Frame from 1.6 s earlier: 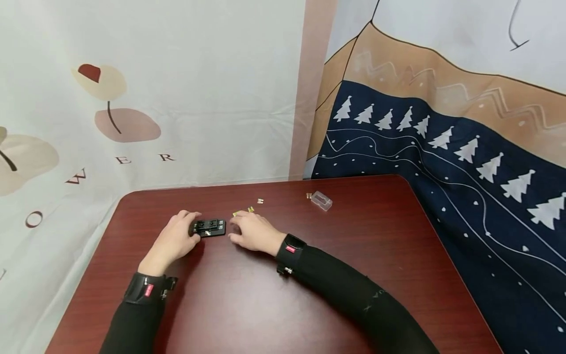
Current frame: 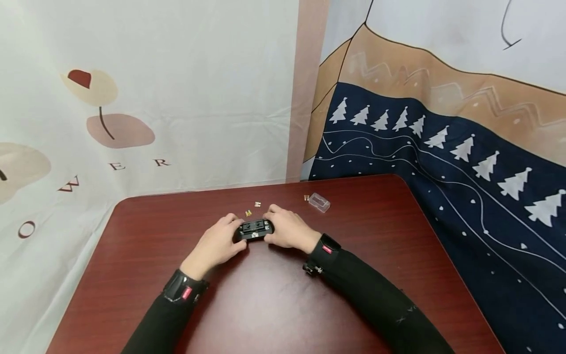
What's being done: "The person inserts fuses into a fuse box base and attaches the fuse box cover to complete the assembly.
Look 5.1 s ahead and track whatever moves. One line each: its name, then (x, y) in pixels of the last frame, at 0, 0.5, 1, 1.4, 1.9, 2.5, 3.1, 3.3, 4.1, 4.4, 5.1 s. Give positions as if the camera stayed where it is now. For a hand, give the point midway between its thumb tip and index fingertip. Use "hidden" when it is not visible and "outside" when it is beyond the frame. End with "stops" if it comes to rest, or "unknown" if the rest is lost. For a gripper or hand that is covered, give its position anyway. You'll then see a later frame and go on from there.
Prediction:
black fuse box base: (256, 230) (279, 231) (285, 234) stops
left hand: (244, 234) (268, 235) (274, 237) (274, 237) (273, 237) (246, 229) (230, 217) (233, 218) (233, 221) (233, 221) (237, 216)
right hand: (264, 229) (289, 232) (295, 235) stops

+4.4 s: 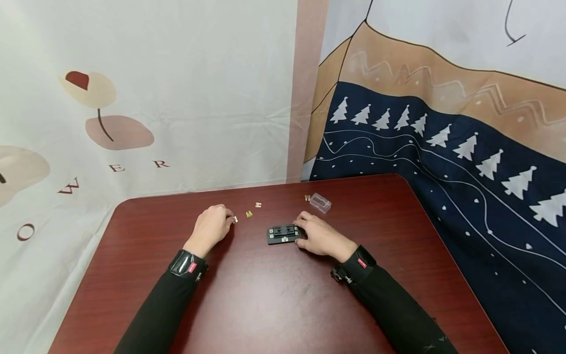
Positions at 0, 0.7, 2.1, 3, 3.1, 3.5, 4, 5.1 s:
small yellow blade fuse: (235, 219) (239, 214) (277, 225) (277, 227) hidden hidden hidden hidden
left hand: (233, 220) (237, 215) (277, 225) stops

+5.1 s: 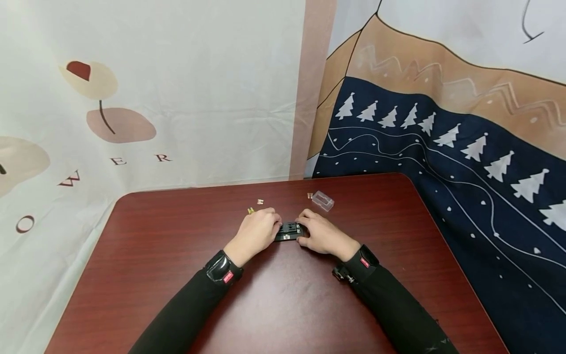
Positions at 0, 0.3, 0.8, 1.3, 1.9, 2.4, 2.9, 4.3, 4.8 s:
left hand: (281, 226) (279, 225) (258, 218) (245, 212) (252, 214) stops

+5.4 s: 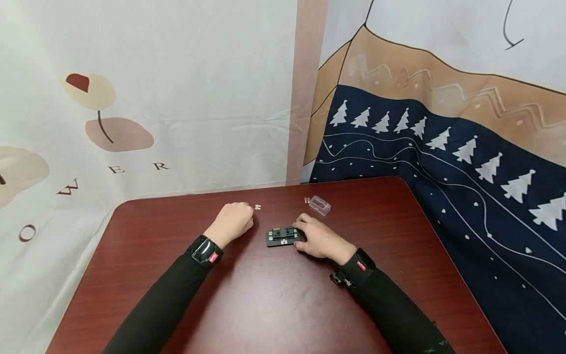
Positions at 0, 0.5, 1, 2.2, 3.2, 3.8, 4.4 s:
left hand: (247, 221) (247, 219) (251, 216) (272, 223) (277, 232) stops

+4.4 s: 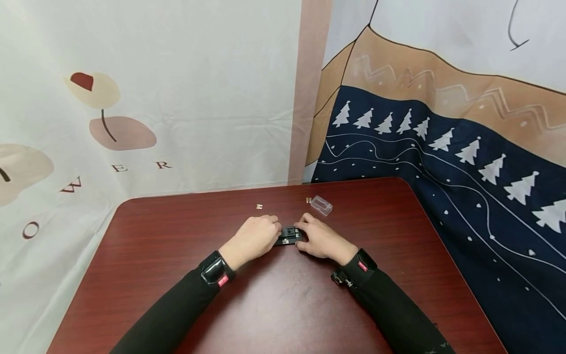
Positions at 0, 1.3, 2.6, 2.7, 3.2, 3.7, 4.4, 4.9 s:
left hand: (278, 235) (279, 235) (278, 237) (278, 238) (279, 235) (266, 225) (254, 207) (255, 208)

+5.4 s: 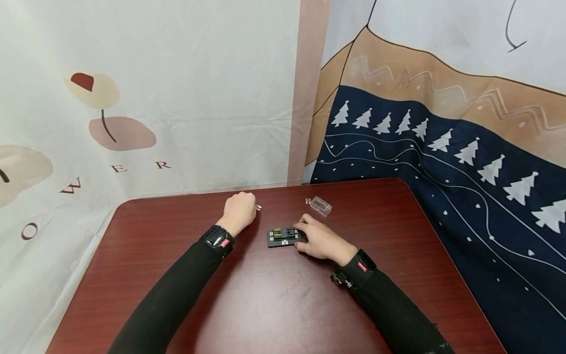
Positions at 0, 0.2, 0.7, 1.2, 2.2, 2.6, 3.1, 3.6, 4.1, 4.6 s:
small pale blade fuse: (258, 207) (258, 207) (259, 208) (261, 209) (262, 209) (265, 209) (274, 212) (284, 217) hidden hidden
left hand: (254, 208) (254, 208) (255, 209) (257, 210) (257, 210) (260, 210) (271, 212) (283, 217) (289, 224) (290, 225)

